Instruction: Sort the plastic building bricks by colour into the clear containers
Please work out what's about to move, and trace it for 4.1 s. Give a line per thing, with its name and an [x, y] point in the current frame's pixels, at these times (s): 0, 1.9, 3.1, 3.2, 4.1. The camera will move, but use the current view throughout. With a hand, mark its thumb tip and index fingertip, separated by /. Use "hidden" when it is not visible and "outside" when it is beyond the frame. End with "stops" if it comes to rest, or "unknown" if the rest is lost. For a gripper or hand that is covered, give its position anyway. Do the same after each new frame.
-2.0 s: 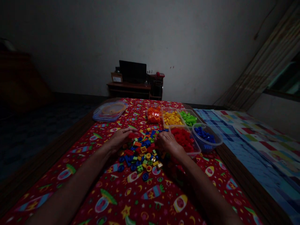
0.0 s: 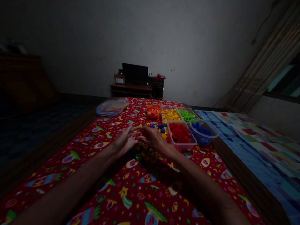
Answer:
left hand: [133, 126]/[141, 127] [128, 129]/[129, 125] [131, 132]/[133, 128] [132, 132]/[133, 128] [133, 126]/[135, 125]
right hand: [138, 137]/[138, 134] [156, 128]/[153, 128] [156, 130]/[155, 130] [155, 131]/[154, 131] [152, 125]/[148, 125]

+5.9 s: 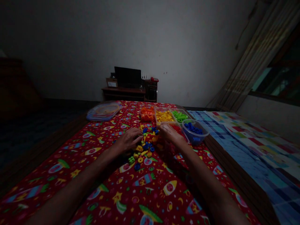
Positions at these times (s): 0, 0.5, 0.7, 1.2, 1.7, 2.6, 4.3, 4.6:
left hand: [143, 137]/[144, 138] [123, 132]/[125, 133] [123, 133]/[125, 134] [122, 133]/[126, 134] [122, 133]/[126, 135] [123, 134]/[126, 135] [123, 130]/[127, 129] [122, 132]/[127, 130]

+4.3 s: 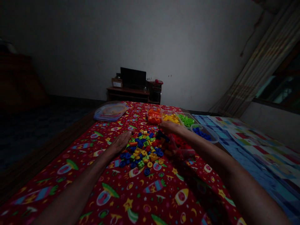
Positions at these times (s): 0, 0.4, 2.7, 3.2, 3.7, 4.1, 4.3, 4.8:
small green brick: hidden hidden [157, 133] [159, 128] [170, 123] [178, 119] [183, 116] hidden

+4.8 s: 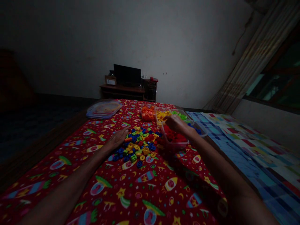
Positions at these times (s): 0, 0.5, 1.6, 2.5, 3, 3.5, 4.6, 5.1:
small blue brick: hidden hidden [144, 131] [144, 133] [175, 115] hidden hidden hidden
left hand: [127, 131]/[130, 128] [133, 132]/[135, 129] [134, 136]/[135, 134] [141, 134]/[144, 124] [141, 130]/[144, 122] [121, 174]/[124, 147] [136, 141]/[137, 139] [138, 133]/[137, 131]

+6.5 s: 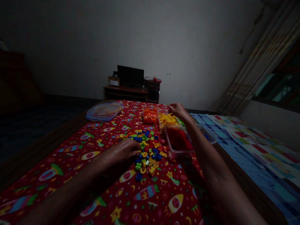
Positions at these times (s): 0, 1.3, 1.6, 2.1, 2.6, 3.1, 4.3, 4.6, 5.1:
right hand: [168, 108]/[167, 112] [137, 137]/[139, 132] [137, 144]/[134, 139] [164, 113]/[165, 111] [152, 132]/[151, 130] [153, 140]/[146, 134] [139, 161]/[136, 159] [141, 152]/[140, 151] [146, 134]/[143, 134]

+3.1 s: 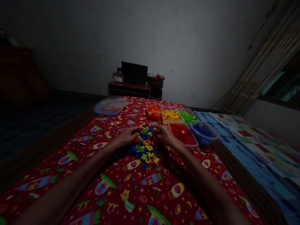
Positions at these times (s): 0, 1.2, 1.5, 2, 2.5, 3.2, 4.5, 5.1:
bunch of green bricks: hidden hidden [130, 127] [130, 129] [135, 130] [142, 131] hidden hidden
left hand: [142, 134]/[145, 130] [138, 137]/[141, 135] [134, 130]/[134, 127] [135, 131]/[135, 131] [132, 136]/[136, 134] [140, 131]/[145, 126] [128, 129]/[131, 127] [134, 131]/[138, 128]
right hand: [157, 134]/[151, 128] [144, 152]/[141, 151] [146, 144]/[145, 143] [150, 127]/[147, 128] [146, 132]/[144, 130] [138, 121]/[138, 128] [188, 101]/[189, 100] [159, 122]/[155, 122]

